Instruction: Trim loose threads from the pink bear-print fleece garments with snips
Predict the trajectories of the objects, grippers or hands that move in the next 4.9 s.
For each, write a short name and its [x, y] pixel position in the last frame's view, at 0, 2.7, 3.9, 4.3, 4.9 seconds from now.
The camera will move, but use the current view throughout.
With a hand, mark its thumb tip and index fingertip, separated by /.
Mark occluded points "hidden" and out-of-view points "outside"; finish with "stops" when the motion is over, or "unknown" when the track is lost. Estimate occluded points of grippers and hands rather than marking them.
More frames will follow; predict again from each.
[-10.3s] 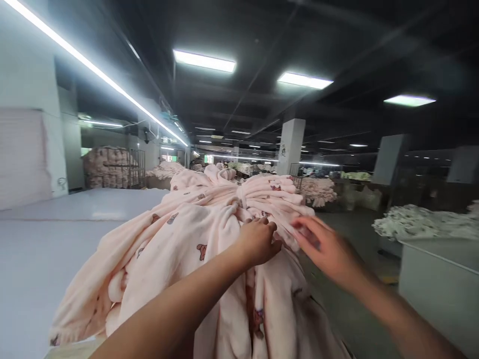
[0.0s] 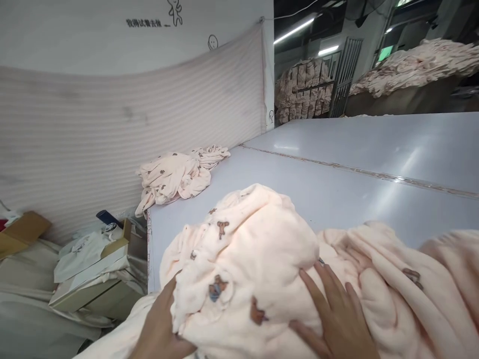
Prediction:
bundle of pink bear-print fleece garments: [277, 274] [223, 285] [223, 285] [223, 285] [230, 305]
right hand: [302, 316]/[304, 280] outside unknown

